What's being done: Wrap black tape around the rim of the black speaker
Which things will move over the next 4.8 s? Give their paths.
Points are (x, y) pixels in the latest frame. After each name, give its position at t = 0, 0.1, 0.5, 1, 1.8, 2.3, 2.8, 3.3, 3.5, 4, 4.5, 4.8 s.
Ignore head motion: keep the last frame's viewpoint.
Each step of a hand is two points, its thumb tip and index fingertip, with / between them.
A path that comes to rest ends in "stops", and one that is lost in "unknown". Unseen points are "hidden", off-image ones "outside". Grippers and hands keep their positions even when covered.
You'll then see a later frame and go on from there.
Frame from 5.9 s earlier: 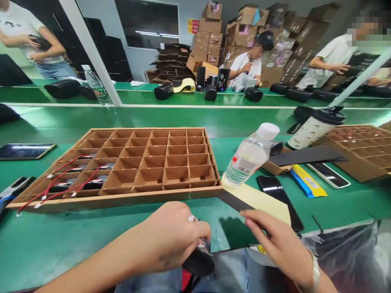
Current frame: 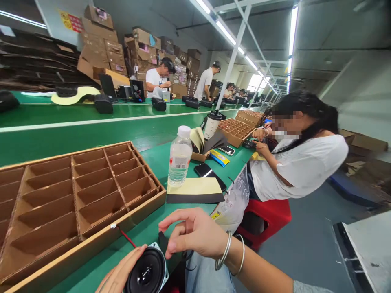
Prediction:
round black speaker with red wire: hidden (147, 278) (145, 279) (142, 287) (143, 285) (142, 284) (144, 284) (145, 285) (145, 285) (147, 284) stops
thin black tape strip: (162, 243) (154, 246) (149, 251) (143, 255) (143, 255) (143, 255) (166, 238) (176, 237) (187, 235) (194, 242) (204, 269) outside
right hand: (166, 264)/(161, 227) (160, 260)/(158, 238) (147, 247)/(156, 245) (140, 259)/(147, 255) (143, 254)/(143, 259) (145, 253)/(143, 259) (166, 248)/(161, 239) (206, 221)/(206, 224) (215, 225)/(215, 227) (227, 235)/(226, 241) (237, 284)/(244, 290) outside

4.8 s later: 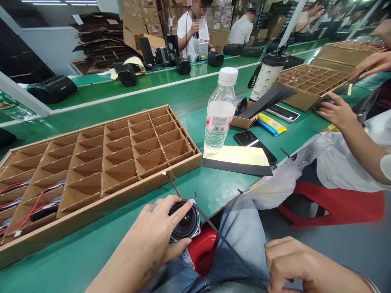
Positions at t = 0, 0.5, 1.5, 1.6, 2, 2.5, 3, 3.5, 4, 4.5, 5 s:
thin black tape strip: (229, 247) (220, 249) (214, 184) (214, 186) (220, 198) (223, 222) (212, 218) (200, 187) (205, 191) (209, 201) (210, 213)
left hand: (177, 231)/(191, 202) (184, 230)/(194, 204) (184, 233)/(183, 200) (183, 232)/(183, 199) (184, 233)/(185, 198) (186, 233)/(192, 199) (198, 227)/(191, 190) (182, 243)/(186, 199) (188, 240)/(183, 199) (185, 234)/(188, 197) (187, 232)/(195, 198)
right hand: outside outside (240, 172)/(242, 175) (241, 176)/(244, 179) (251, 201)/(254, 204) (252, 243)/(255, 249) (234, 237)/(234, 241) (216, 175)/(216, 178) (224, 184)/(227, 187) (230, 206)/(231, 209) (226, 231)/(226, 233)

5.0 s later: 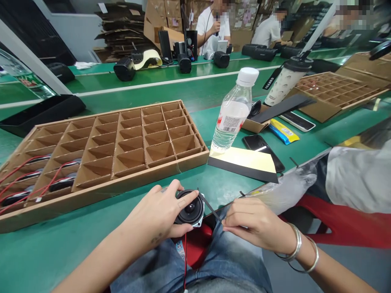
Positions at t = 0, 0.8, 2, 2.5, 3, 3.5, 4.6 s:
thin black tape strip: (211, 208) (212, 196) (201, 188) (200, 192) (201, 194) stops
left hand: (186, 224)/(197, 193) (184, 221)/(192, 190) (188, 227)/(196, 184) (185, 233)/(190, 195) (189, 234)/(193, 193) (194, 231)/(196, 195) (195, 231)/(199, 196)
right hand: (225, 228)/(225, 230) (231, 204)/(231, 207) (210, 189)/(211, 191) (213, 195)/(214, 198) (209, 198)/(212, 200) (206, 203)/(210, 204) (206, 199)/(203, 202)

